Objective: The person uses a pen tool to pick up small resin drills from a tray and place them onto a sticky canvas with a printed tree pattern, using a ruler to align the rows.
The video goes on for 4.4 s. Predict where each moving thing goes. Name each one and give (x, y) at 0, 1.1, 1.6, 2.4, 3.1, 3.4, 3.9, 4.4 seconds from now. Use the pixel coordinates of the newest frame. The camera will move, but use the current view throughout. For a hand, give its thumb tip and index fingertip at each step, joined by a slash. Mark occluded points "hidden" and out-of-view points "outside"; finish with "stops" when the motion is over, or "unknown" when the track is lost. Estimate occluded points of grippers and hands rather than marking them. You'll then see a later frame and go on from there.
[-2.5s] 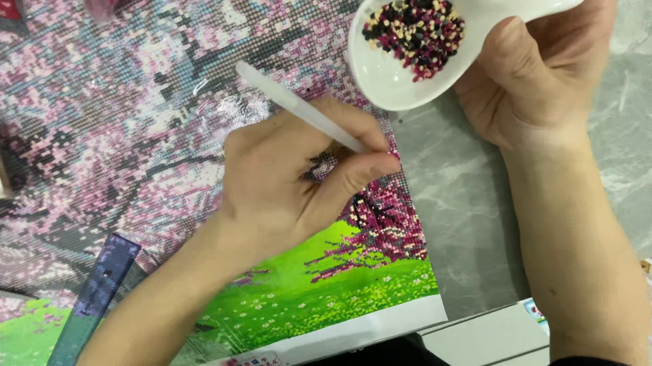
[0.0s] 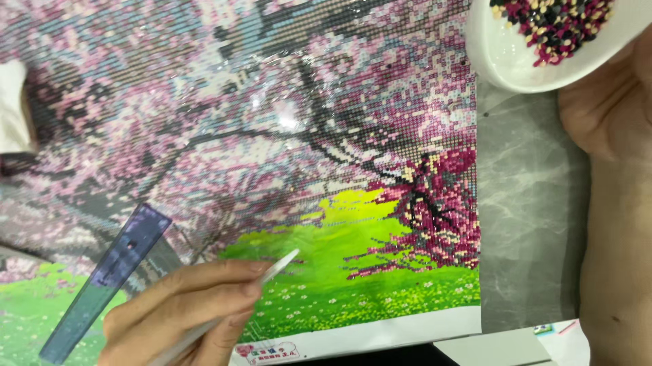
white duck-shaped spoon of resin drills: (576, 30) outside outside outside outside outside outside (405, 365)
translucent white drill pen: (219, 315) outside outside outside outside outside outside outside
left hand: (252, 295)/(258, 293) outside outside outside outside outside outside outside
right hand: outside outside outside outside outside outside outside outside/(445, 343)

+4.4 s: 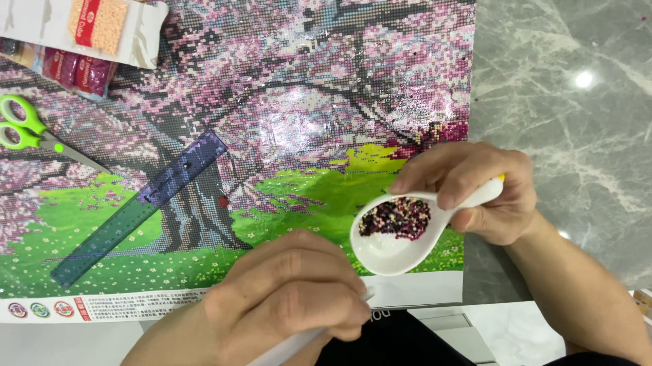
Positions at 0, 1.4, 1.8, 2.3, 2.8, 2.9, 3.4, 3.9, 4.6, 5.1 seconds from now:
white duck-shaped spoon of resin drills: (416, 222) (419, 244) (419, 244) (422, 243) (477, 165) (509, 102) (549, 11) (551, 11) (545, 22) (542, 24)
translucent white drill pen: (306, 336) (365, 324) (368, 321) (306, 301) (316, 240) (337, 209) (432, 50) (431, 71) (449, 98) (459, 107)
left hand: (363, 314)/(364, 306) (387, 288)/(387, 279) (389, 285)/(390, 279) (377, 288)/(382, 280) (379, 266)/(388, 264) (395, 228)/(402, 229) (466, 77)/(467, 68) (458, 77)/(462, 81) (459, 83)/(477, 82) (452, 80)/(476, 89)
right hand: (462, 224)/(445, 203) (467, 259)/(448, 238) (466, 261)/(446, 238) (470, 255)/(452, 232) (536, 161)/(529, 142) (571, 107)/(573, 80) (593, 6)/outside (602, 15)/outside (594, 30)/(613, 2) (590, 39)/(605, 18)

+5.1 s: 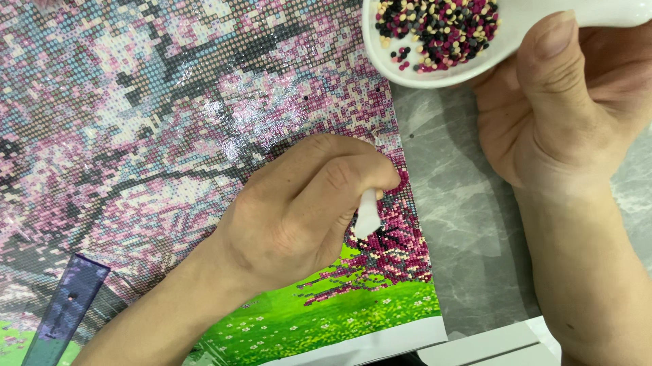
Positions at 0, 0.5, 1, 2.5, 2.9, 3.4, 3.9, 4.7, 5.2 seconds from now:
white duck-shaped spoon of resin drills: (477, 26) (471, 28) (416, 199) (432, 358) outside outside outside outside (460, 34)
translucent white drill pen: (368, 208) (383, 207) hidden outside outside outside outside outside (221, 219)
left hand: (350, 166)/(387, 172) (363, 172)/(392, 181) unknown
right hand: (551, 49)/(572, 6) (538, 50)/(556, 12) (493, 207)/(480, 137) outside/(427, 325) outside outside outside outside (515, 39)/outside

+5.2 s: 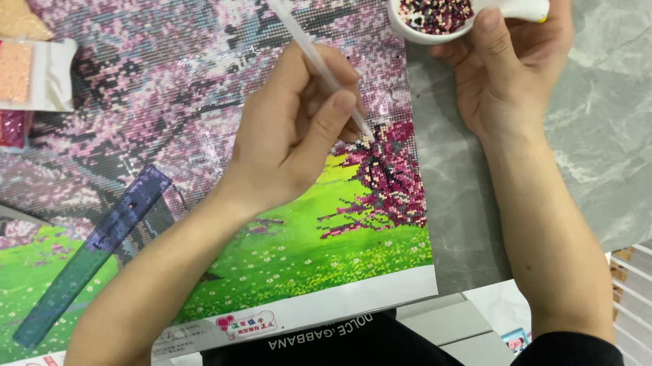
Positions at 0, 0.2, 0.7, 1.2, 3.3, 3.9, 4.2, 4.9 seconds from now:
white duck-shaped spoon of resin drills: (453, 14) (452, 3) (450, 18) (466, 45) (452, 40) (394, 126) (404, 179) (410, 178)
translucent white drill pen: (321, 67) (317, 38) (335, 98) (361, 118) (353, 134) (301, 228) (380, 262) (410, 263)
left hand: (347, 98)/(351, 81) (352, 70)/(351, 64) (360, 102)/(360, 97) (362, 90)/(375, 98) (366, 95)/(375, 107) (373, 187)/(378, 167) (393, 212)/(418, 213) (401, 219)/(416, 223)
right hand: (484, 14)/outside (486, 7)/outside (484, 25)/(499, 5) (504, 37)/(506, 1) (493, 33)/(472, 2) (429, 128)/(429, 95) (430, 194)/(420, 167) (431, 207)/(425, 176)

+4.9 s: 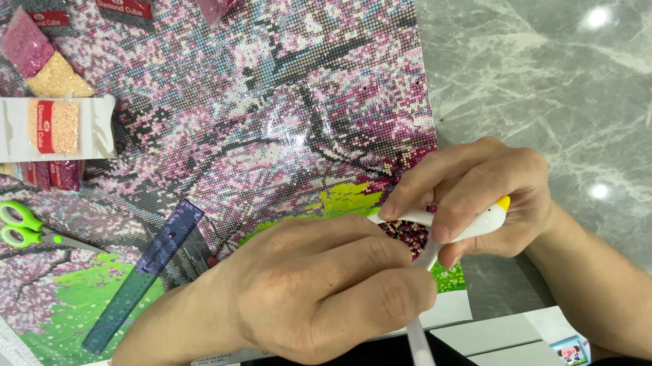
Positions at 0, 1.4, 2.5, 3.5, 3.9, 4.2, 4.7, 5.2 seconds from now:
white duck-shaped spoon of resin drills: (424, 232) (461, 63) (466, 72) (466, 72) (463, 71) (458, 70) (455, 71) (423, 232)
translucent white drill pen: (418, 336) (335, 139) (344, 155) (360, 186) (335, 167) (360, 200) (296, 206) (377, 327)
left hand: (409, 289)/(426, 289) (368, 149)/(360, 139) (380, 144)/(376, 141) (372, 143)/(383, 151) (375, 145)/(376, 148) (380, 160)/(382, 155) (366, 171)/(372, 171) (387, 304)/(427, 292)
right hand: (446, 263)/(439, 232) (500, 70)/(517, 44) (514, 75)/(492, 28) (511, 70)/(488, 27) (517, 75)/(515, 42) (508, 76)/(505, 42) (489, 84)/(503, 53) (447, 248)/(432, 224)

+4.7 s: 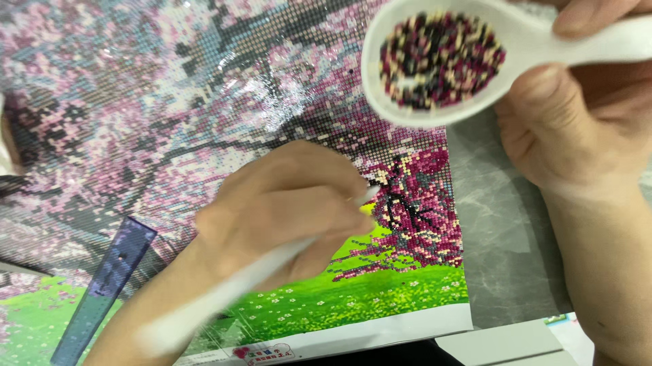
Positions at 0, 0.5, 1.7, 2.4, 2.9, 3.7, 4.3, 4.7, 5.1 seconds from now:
white duck-shaped spoon of resin drills: (484, 55) (435, 308) (430, 309) (505, 87) (492, 42) (483, 53) (483, 52) (473, 112) (449, 301)
translucent white drill pen: (255, 274) outside outside (186, 357) (310, 159) (337, 167) (363, 212) (334, 320) hidden
left hand: (355, 212)/(364, 216) outside outside (358, 356)/(347, 347) (377, 171)/(364, 162) (381, 155)/(378, 151) (379, 152)/(391, 159) (334, 343)/(330, 317) outside
right hand: (537, 79)/(561, 29) (470, 336)/(448, 299) (455, 346)/(441, 307) (579, 97)/(610, 36) (561, 50)/(607, 6) (553, 64)/(582, 13) (553, 62)/(582, 16) (534, 127)/(570, 67) (492, 316)/(469, 279)

